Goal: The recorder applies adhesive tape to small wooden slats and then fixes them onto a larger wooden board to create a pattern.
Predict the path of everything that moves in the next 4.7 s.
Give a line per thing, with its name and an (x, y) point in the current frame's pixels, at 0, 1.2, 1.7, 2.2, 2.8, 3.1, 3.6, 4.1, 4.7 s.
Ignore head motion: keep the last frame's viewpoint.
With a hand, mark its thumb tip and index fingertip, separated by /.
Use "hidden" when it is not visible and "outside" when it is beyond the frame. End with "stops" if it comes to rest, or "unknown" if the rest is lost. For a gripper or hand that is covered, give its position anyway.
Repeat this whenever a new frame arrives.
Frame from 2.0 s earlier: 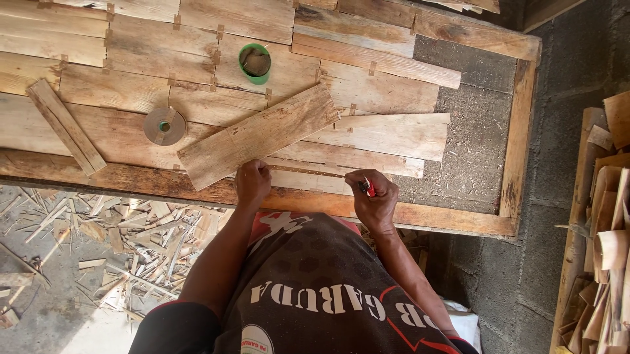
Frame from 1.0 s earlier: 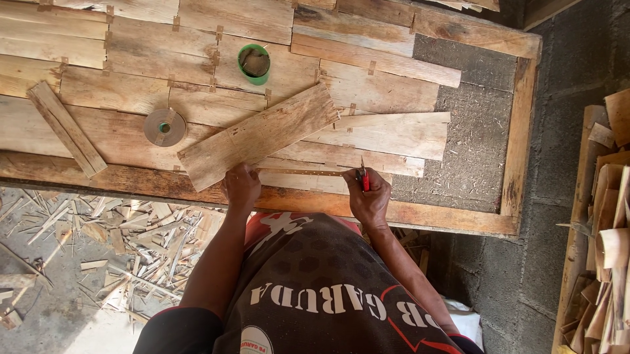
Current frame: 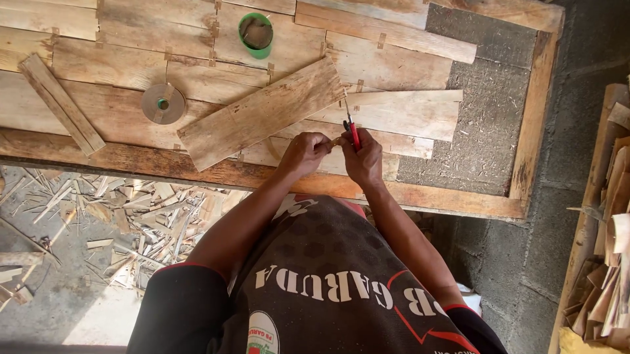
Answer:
red utility knife: (352, 133) (341, 148) (338, 145) (345, 149) (361, 160) (362, 159) (356, 152) (352, 152) (349, 149)
long brown tape strip: (333, 144) (313, 138) (317, 135) (325, 131) (322, 134) (321, 136) (319, 138) (317, 148) (318, 146)
left hand: (334, 146)/(326, 155) (316, 142)/(326, 124) (315, 140)/(327, 123) (321, 133)/(335, 112) (321, 123)/(331, 107) (324, 134)/(322, 128) (316, 136)/(324, 133) (321, 135)/(327, 127) (324, 140)/(334, 127)
right hand: (341, 138)/(345, 139) (346, 154)/(346, 148) (346, 151)/(347, 146) (354, 154)/(358, 154) (367, 165)/(369, 168) (368, 164)/(367, 162) (360, 160)/(361, 152) (358, 160)/(359, 152) (356, 156)/(355, 148)

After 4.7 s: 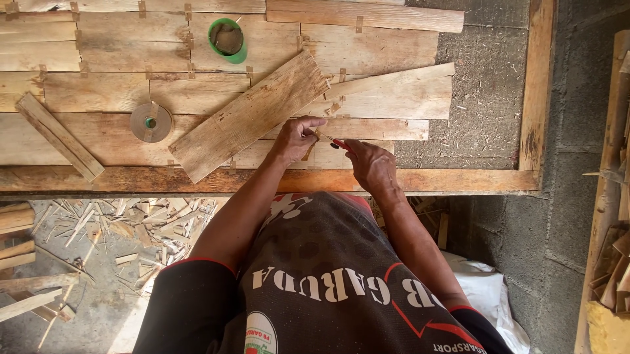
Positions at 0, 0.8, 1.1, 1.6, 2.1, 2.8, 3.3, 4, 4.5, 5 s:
long brown tape strip: (310, 146) (309, 147) (310, 145) (321, 129) (321, 117) (306, 143) (305, 143) (305, 146) (316, 129) (313, 131)
left hand: (315, 138)/(325, 123) (314, 136)/(319, 123) (313, 136)/(322, 124) (321, 133)/(329, 115) (323, 122)/(324, 107) (310, 131)/(310, 120) (311, 134)/(314, 121) (310, 134)/(313, 120) (315, 131)/(322, 121) (322, 123)/(324, 122)
right hand: (349, 151)/(347, 143) (345, 151)/(344, 142) (345, 149)/(345, 140) (349, 146)/(352, 146) (359, 151)/(361, 152) (349, 151)/(348, 142) (340, 149)/(340, 138) (337, 147)/(338, 138) (348, 144)/(353, 147) (357, 153)/(360, 153)

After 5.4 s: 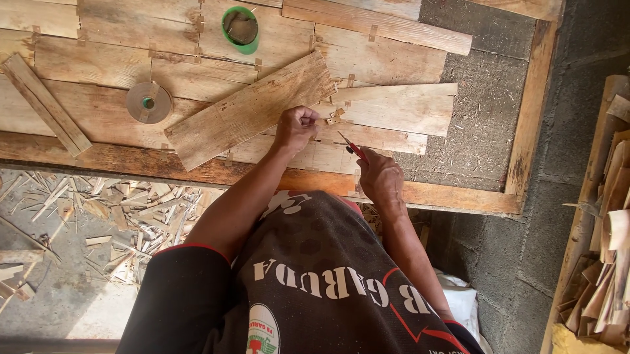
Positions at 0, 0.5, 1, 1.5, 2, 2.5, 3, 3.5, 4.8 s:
red utility knife: (355, 150) (354, 149) (349, 152) (346, 152) (346, 149) (340, 145) (340, 144) (336, 139) (352, 151)
left hand: (319, 127)/(318, 117) (315, 127)/(317, 118) (316, 129)/(319, 118) (320, 129)/(321, 124) (319, 129)/(322, 120) (320, 134)/(329, 120) (320, 135)/(329, 121) (318, 136)/(330, 123) (321, 130)/(321, 118)
right hand: (360, 158)/(361, 151) (360, 158)/(361, 150) (355, 161)/(357, 151) (352, 162)/(353, 150) (353, 158)/(353, 148) (348, 152)/(348, 142) (346, 152)/(348, 142) (344, 145)/(347, 141) (359, 159)/(360, 150)

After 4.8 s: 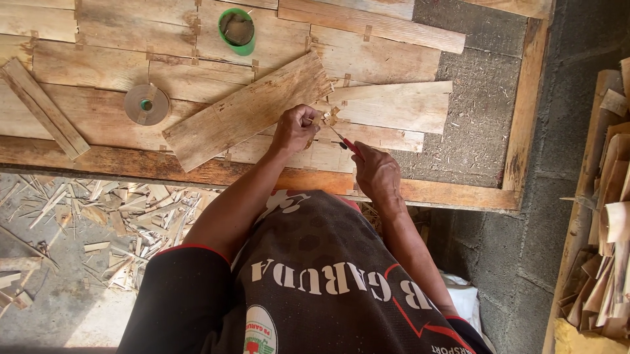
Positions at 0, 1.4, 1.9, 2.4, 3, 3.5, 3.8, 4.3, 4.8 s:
red utility knife: (349, 146) (337, 139) (346, 143) (347, 145) (337, 145) (334, 143) (334, 140) (342, 145) (349, 145)
left hand: (318, 127)/(317, 115) (321, 132)/(330, 121) (320, 124)/(325, 111) (315, 132)/(318, 119) (313, 134)/(320, 122) (314, 134)/(323, 122) (315, 135)/(327, 124) (320, 123)/(328, 106) (316, 126)/(318, 118)
right hand: (356, 153)/(357, 145) (346, 144)/(348, 136) (352, 150)/(356, 149) (353, 151)/(356, 142) (343, 152)/(345, 141) (341, 150)/(342, 139) (342, 147)/(346, 143) (351, 152)/(354, 152) (356, 150)/(362, 148)

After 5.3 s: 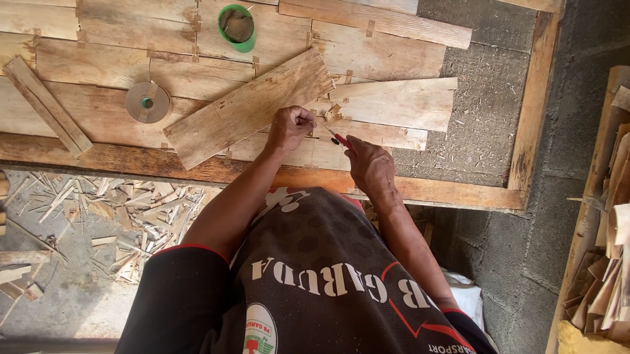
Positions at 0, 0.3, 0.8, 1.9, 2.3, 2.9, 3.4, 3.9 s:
red utility knife: (342, 141) (337, 142) (335, 141) (374, 153) (413, 156) (426, 161) (425, 163) (400, 150)
long brown tape strip: (311, 123) (313, 126) (314, 129) (327, 117) hidden hidden hidden hidden
wide wooden veneer slat: (248, 108) (248, 108) (248, 108) (248, 108) (248, 108) (252, 115) (173, 63) (71, 46)
left hand: (315, 124)/(314, 118) (313, 130)/(315, 117) (308, 132)/(322, 121) (315, 120)/(325, 100) (312, 117)/(321, 97) (266, 135)/(248, 82) (206, 82)/(147, 32) (131, 45)/outside
right hand: (348, 149)/(350, 138) (343, 150)/(344, 139) (340, 148)/(342, 136) (376, 159)/(376, 159) (405, 160)/(401, 163) (422, 160)/(418, 165) (419, 163)/(420, 164) (393, 150)/(407, 151)

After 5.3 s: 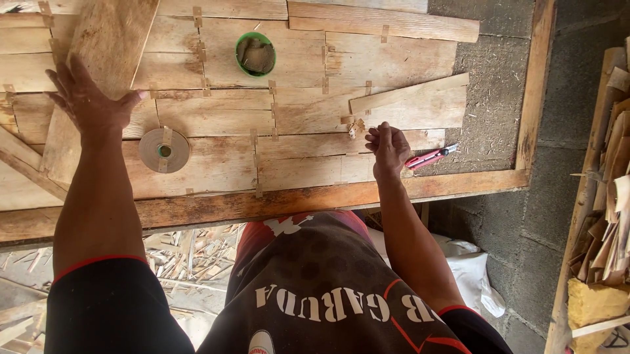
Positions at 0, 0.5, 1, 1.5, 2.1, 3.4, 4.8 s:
wide wooden veneer slat: (98, 79) (115, 93) stops
small brown tape piece: hidden (349, 140) (307, 171) (296, 172) (291, 174) (295, 98) (282, 65)
left hand: (146, 94)/(68, 54) (272, 143)/(264, 129) (305, 171)/(304, 168) (294, 171)/(290, 172) (288, 171)/(287, 172) (293, 94)/(287, 101) (266, 60)/(247, 60)
right hand: (385, 124)/(380, 127) (351, 146)/(352, 139) (314, 171)/(311, 168) (301, 173)/(302, 172) (297, 172)/(299, 172) (302, 99)/(301, 99) (293, 65)/(304, 52)

